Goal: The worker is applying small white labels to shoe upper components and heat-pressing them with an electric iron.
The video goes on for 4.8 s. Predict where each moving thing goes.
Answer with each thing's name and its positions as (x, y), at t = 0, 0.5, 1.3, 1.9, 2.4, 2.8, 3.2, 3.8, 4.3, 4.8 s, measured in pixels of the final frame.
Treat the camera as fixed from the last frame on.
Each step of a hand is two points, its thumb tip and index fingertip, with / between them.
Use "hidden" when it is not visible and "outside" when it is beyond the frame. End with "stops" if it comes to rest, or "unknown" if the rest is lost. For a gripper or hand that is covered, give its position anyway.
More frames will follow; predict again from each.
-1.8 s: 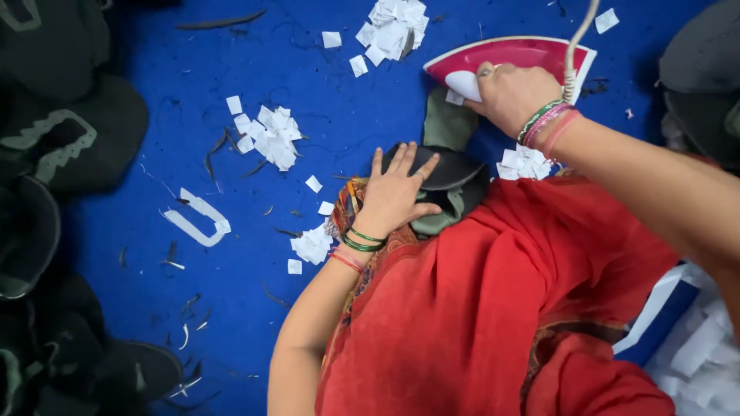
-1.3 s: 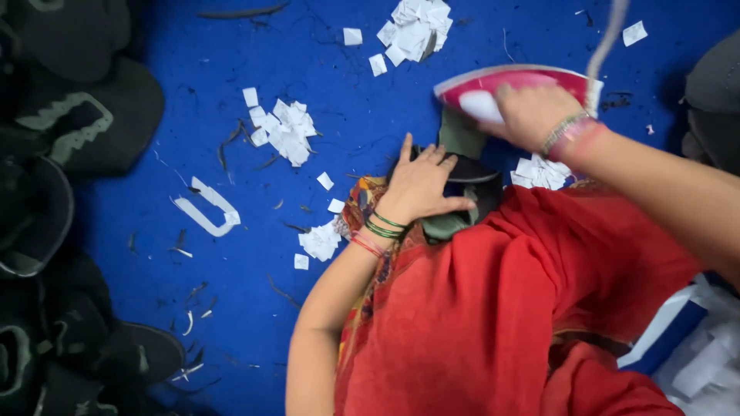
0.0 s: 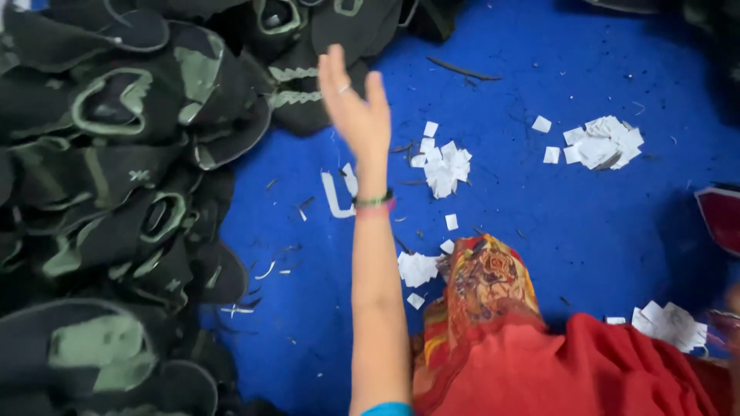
black shoe upper with green tongue: (347, 21) (347, 21) (251, 269) (720, 320) (726, 317) (706, 310) (688, 321) (599, 316) (582, 306) (579, 318)
left hand: (375, 76)/(333, 51) (393, 45)/(391, 37) (244, 259)/(226, 252) (551, 304)/(597, 305) (618, 346)/(670, 342) (613, 332)/(653, 309) (605, 336)/(638, 323) (593, 270)/(580, 260) (440, 213)/(444, 205) (451, 196)/(452, 189)

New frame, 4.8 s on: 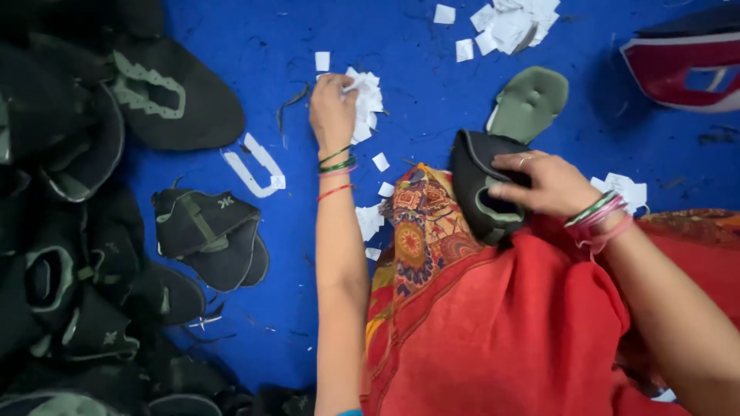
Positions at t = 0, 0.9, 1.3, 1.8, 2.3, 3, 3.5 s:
pink and white electric iron: (687, 67) (687, 67) (687, 67) (687, 67) (610, 94) (593, 89) (627, 59)
small white label: (349, 87) (571, 97) (579, 91) (567, 87) (574, 91) stops
left hand: (352, 92)/(350, 82) (546, 92)/(547, 89) (515, 117)/(541, 90) (498, 122)/(532, 91) (502, 123)/(533, 92) (541, 193)/(527, 146) (540, 193)/(528, 139)
right hand: (496, 192)/(495, 164) (502, 175)/(559, 105) (501, 175)/(546, 101) (676, 113)/(735, 112) (568, 112)/(603, 78) (551, 106)/(581, 87) (568, 90)/(606, 63)

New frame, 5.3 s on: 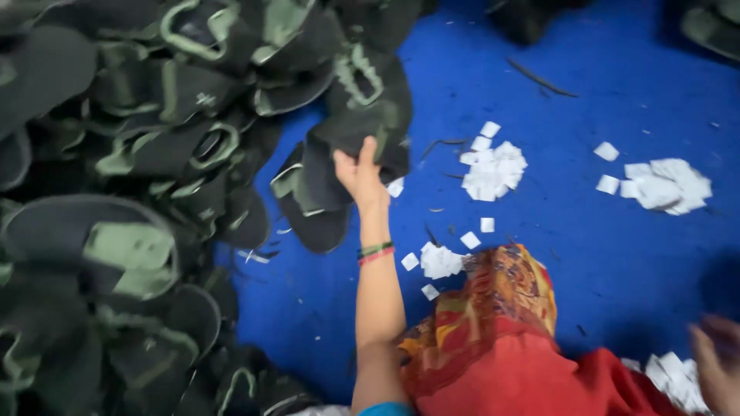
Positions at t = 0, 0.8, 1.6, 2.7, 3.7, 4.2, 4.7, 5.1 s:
black strapped shoe upper with green tongue: (356, 144) (676, 282) (652, 318) (586, 310) (577, 322) (575, 320) (591, 315) (582, 308)
small white label: (469, 240) (469, 240) (469, 240) (460, 256) (564, 262) (478, 230) (470, 229) (470, 229)
left hand: (370, 140)/(357, 135) (657, 287)/(659, 232) (653, 299)/(647, 267) (461, 255)/(461, 249) (569, 246)/(585, 248) (483, 229)/(490, 218) (474, 211)/(480, 196) (429, 268)/(428, 255)
right hand: (692, 331)/(704, 329) (734, 336)/(710, 288) outside/(736, 318) (596, 318)/(594, 281) (587, 320)/(636, 291) (584, 318)/(630, 288) (592, 312)/(628, 283) (586, 310)/(623, 284)

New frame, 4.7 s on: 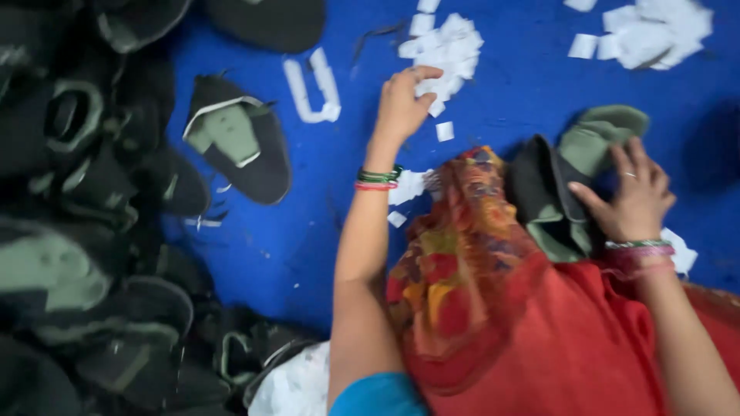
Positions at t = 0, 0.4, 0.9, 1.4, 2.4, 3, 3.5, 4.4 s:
pink and white electric iron: outside outside outside outside outside (706, 168) (722, 181) (711, 173)
black strapped shoe upper with green tongue: (567, 191) (555, 184) (559, 197) (555, 212) (570, 223) (570, 225) (566, 226) (560, 220)
small white label: hidden (357, 175) (391, 169) (678, 154) (739, 149) (732, 160) (732, 160) hidden
left hand: (433, 94)/(439, 73) (389, 176)/(385, 161) (388, 171)/(389, 166) (598, 145)/(599, 141) (559, 170)/(604, 149) (561, 168)/(599, 149) (574, 222)/(584, 194) (574, 208)/(575, 190)
right hand: (570, 190)/(611, 151) (563, 188)/(604, 152) (565, 196)/(606, 156) (562, 209)/(621, 162) (644, 202)/(693, 200) (655, 168)/(719, 165) (652, 177)/(705, 184) (637, 177)/(693, 177)

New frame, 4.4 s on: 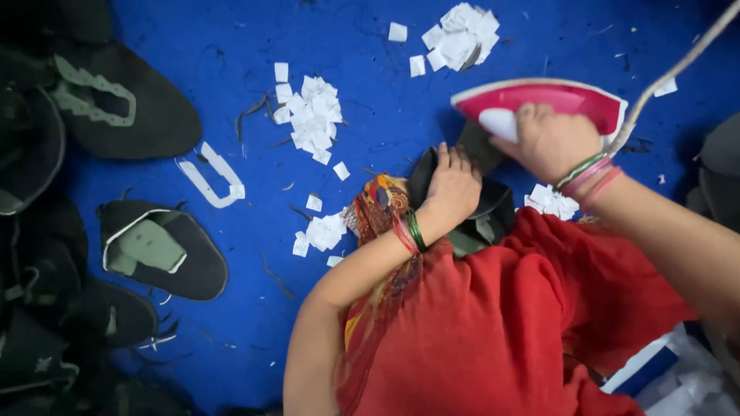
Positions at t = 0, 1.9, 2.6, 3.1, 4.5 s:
pink and white electric iron: (539, 111) hidden (619, 60) stops
black shoe upper with white-edged green lining: (162, 248) (181, 259) (450, 158) (451, 150) (459, 172)
left hand: (472, 182)/(467, 166) (188, 259)/(176, 274) (462, 91)/(444, 71) (418, 44)/(425, 36) (447, 133)/(467, 107)
right hand: (492, 139)/(533, 118) (522, 131)/(524, 124) (490, 165)/(484, 157) (445, 175)/(430, 151) (564, 122)/(597, 118)

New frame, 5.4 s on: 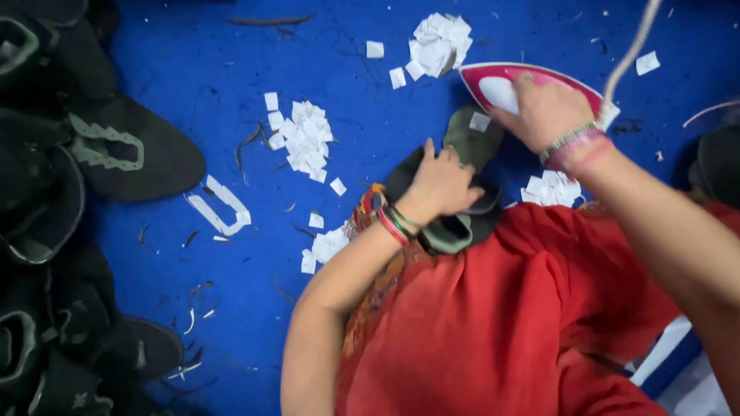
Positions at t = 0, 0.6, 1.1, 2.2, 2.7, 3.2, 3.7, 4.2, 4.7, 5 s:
pink and white electric iron: (534, 95) (536, 117) (524, 116) (577, 64) stops
black shoe upper with white-edged green lining: (453, 194) (451, 190) (450, 193) (309, 116) hidden hidden hidden hidden hidden hidden
black shoe upper with green eyelet trim: (125, 150) (125, 150) (125, 150) (125, 150) (125, 150) (166, 153) (462, 99) (486, 171) (457, 187) (461, 191)
left hand: (483, 193)/(469, 169) (502, 201)/(468, 154) (505, 197)/(469, 153) (303, 166)/(284, 158) (119, 196)/(101, 214) (166, 150)/(131, 136) (415, 169)/(412, 124) (469, 170)/(458, 150) (474, 176)/(472, 130) (477, 181)/(478, 146)
right hand: (489, 109)/(517, 85) (499, 144)/(518, 120) (490, 134)/(514, 108) unknown

